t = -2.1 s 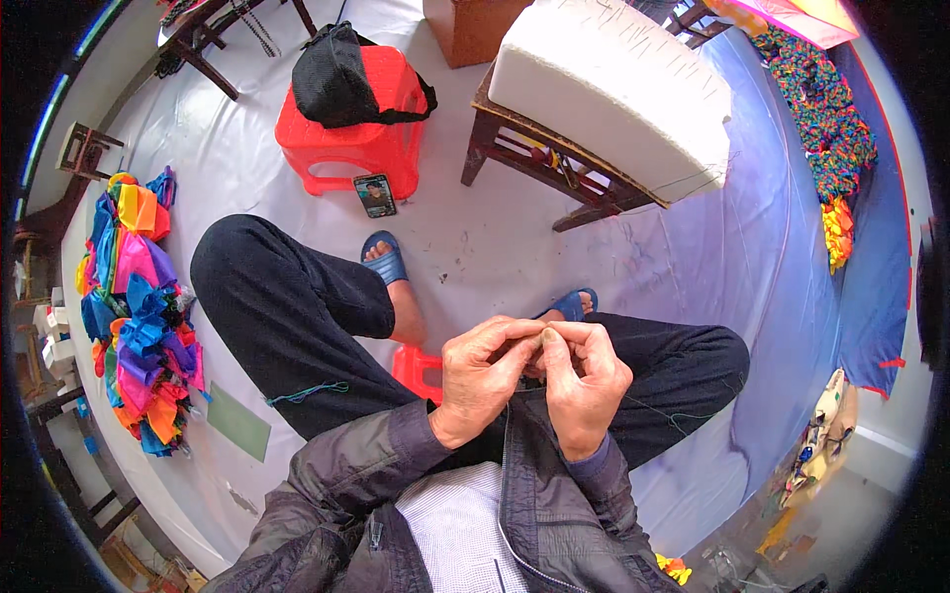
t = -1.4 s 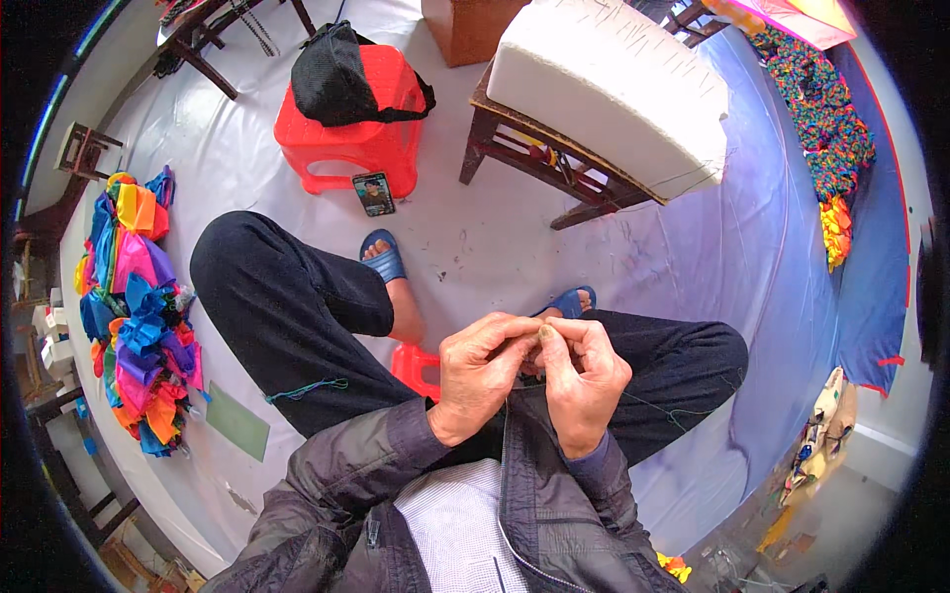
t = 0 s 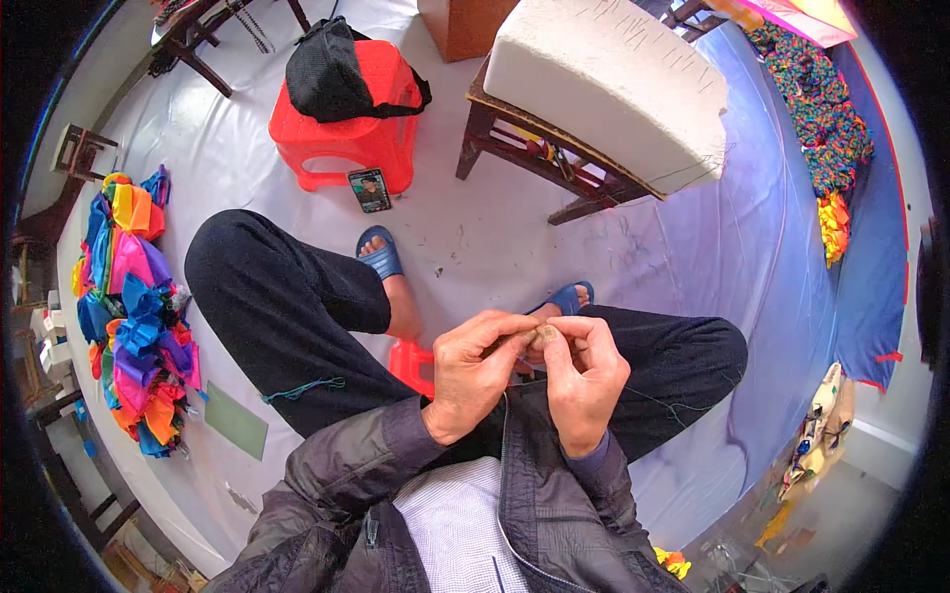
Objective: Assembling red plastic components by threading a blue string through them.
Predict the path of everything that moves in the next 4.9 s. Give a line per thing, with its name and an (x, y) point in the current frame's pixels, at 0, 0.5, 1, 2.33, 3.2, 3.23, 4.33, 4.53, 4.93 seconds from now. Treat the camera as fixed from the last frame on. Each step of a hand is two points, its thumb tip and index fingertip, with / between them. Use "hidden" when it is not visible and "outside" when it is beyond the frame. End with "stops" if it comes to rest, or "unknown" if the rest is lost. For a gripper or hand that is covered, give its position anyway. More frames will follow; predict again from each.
thin blue-green thread: (653, 399) (653, 399) (652, 399) (650, 398) (654, 417) (656, 419) (653, 409) (651, 410) (653, 420)
sewing needle: hidden hidden hidden (543, 330) (581, 434) (582, 434) (575, 427) (575, 428) (593, 429)
right hand: (546, 331)/(554, 326) (550, 328)/(554, 325) (550, 327)/(554, 325) (561, 327)/(564, 324) (720, 387)/(722, 386) (721, 389)/(724, 387) (720, 378)/(725, 378) (718, 379)/(721, 379) (734, 384)/(735, 381)

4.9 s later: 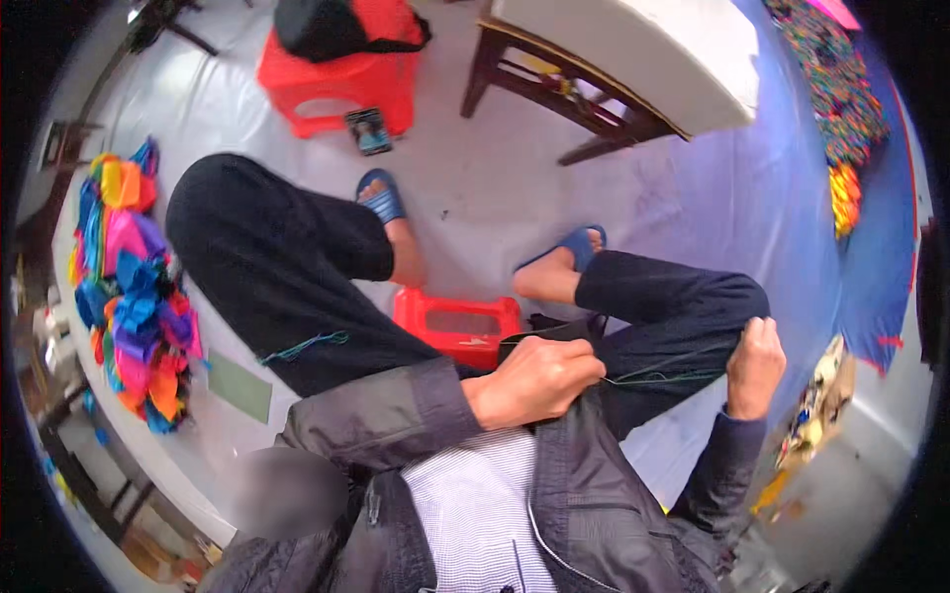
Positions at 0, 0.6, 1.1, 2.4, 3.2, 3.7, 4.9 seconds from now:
thin blue-green thread: (668, 371) (682, 346) (705, 293) (718, 281) (587, 250) (589, 231) (553, 246)
sewing needle: (607, 380) (598, 347) (552, 273) (506, 266) hidden hidden hidden
left hand: (586, 379)/(597, 369) (579, 353)/(583, 343) (528, 282)/(533, 274) (491, 273)/(494, 266) (516, 262)/(523, 227) (562, 268)/(580, 225) (540, 257)/(545, 253)
right hand: (747, 337)/(749, 335) (797, 329)/(796, 326) (889, 337)/(884, 334) (923, 304)/(921, 299) (702, 253)/(705, 255) (618, 240)/(612, 242) (572, 244)/(565, 242)

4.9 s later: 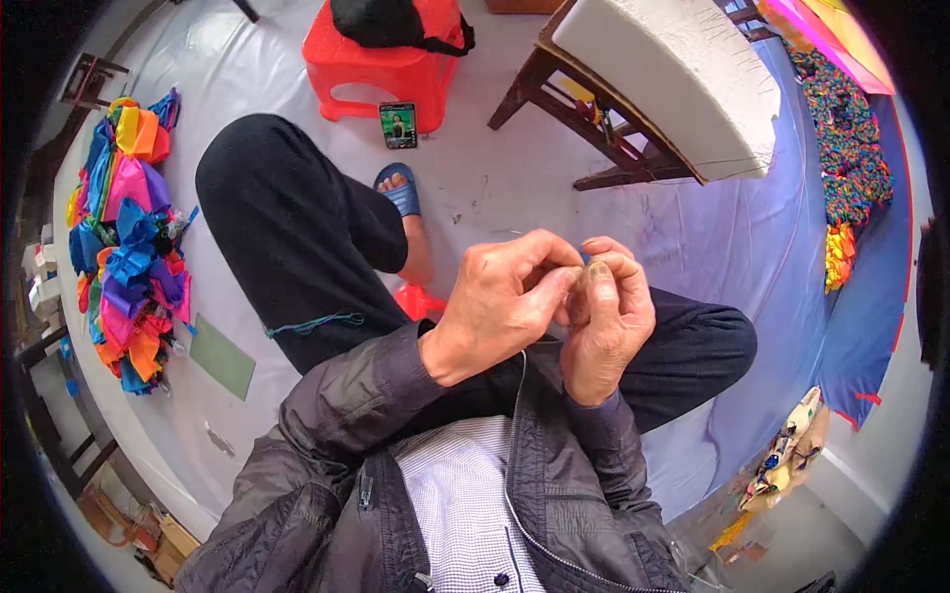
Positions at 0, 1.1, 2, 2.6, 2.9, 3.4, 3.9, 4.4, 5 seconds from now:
thin blue-green thread: (582, 267) (579, 301) (558, 299) (565, 307) (565, 311) (564, 309) (563, 310) (563, 309) (569, 301)
left hand: (569, 275)/(574, 272) (553, 299)/(556, 296) (546, 301)/(547, 301) (553, 306)/(554, 303) (553, 307)/(549, 299) (547, 317)/(557, 302) stops
right hand: (599, 267)/(593, 264) outside (583, 311)/(583, 286) (577, 305)/(579, 296) (574, 310)/(575, 299) (573, 307)/(574, 299) (573, 306)/(572, 299) (572, 307)/(573, 301) (579, 302)/(580, 296)

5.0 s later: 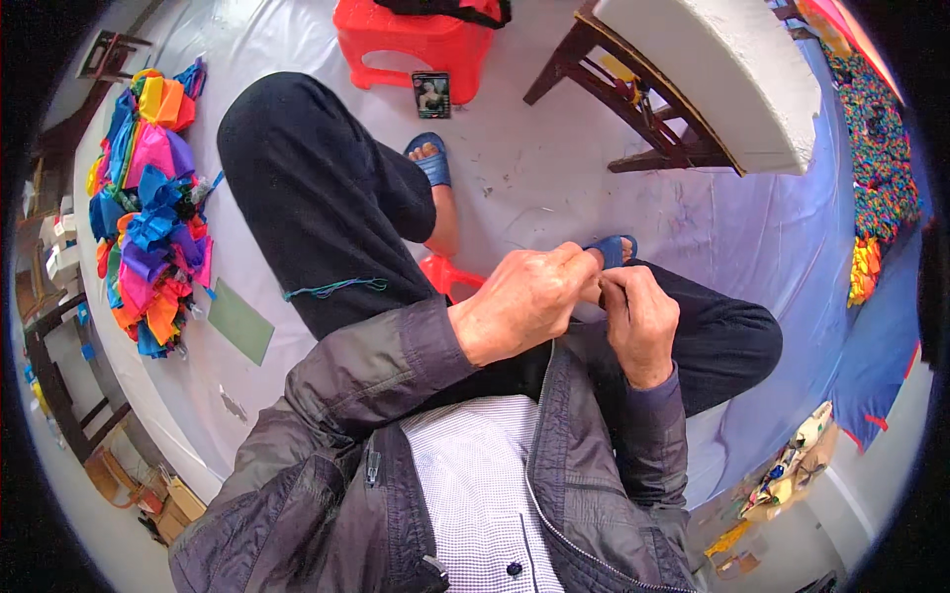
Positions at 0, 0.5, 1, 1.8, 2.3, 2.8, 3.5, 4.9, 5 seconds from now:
thin blue-green thread: (598, 279) (583, 275) (587, 285) (600, 293) (595, 290) (590, 306) (588, 314) (578, 311) (580, 313)
left hand: (568, 290)/(585, 275) (571, 278)/(576, 269) (575, 286)/(580, 278) (578, 299)/(594, 286) (569, 302)/(589, 287) (563, 313)/(584, 298) (567, 316)/(585, 305) (570, 304)/(577, 296) (567, 304)/(575, 296)
right hand: (607, 281)/(610, 275) (598, 286)/(607, 262) (597, 289)/(599, 278) (614, 299)/(596, 296) (599, 292)/(599, 278) (583, 312)/(589, 306) (589, 310)/(602, 318) stops

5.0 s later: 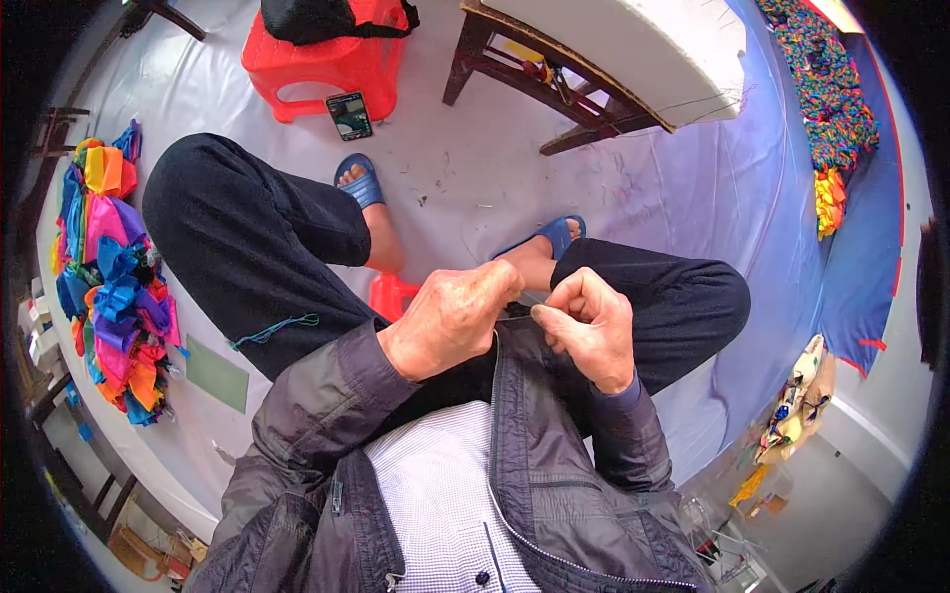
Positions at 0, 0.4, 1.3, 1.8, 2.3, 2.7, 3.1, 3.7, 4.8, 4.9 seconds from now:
thin blue-green thread: (524, 307) (529, 308) (534, 292) (537, 290) (538, 292) (529, 287) (532, 291) (533, 310) (546, 310) (549, 307)
left hand: (509, 300)/(513, 291) (501, 301)/(509, 291) (492, 295)/(508, 280) (511, 289)/(509, 281) (508, 293)/(508, 284) (495, 286)/(500, 281) (491, 282)/(499, 278) (466, 279)/(489, 246) (525, 315)/(527, 306) (525, 312)/(526, 303)
right hand: (535, 310)/(556, 307) (545, 313)/(562, 311) (550, 298)/(571, 298) (553, 294)/(574, 294) (551, 297)/(572, 295) (562, 298)/(579, 296) (562, 303)/(580, 302) (558, 309)/(584, 306) (552, 307)/(571, 302) (564, 298)/(582, 293)

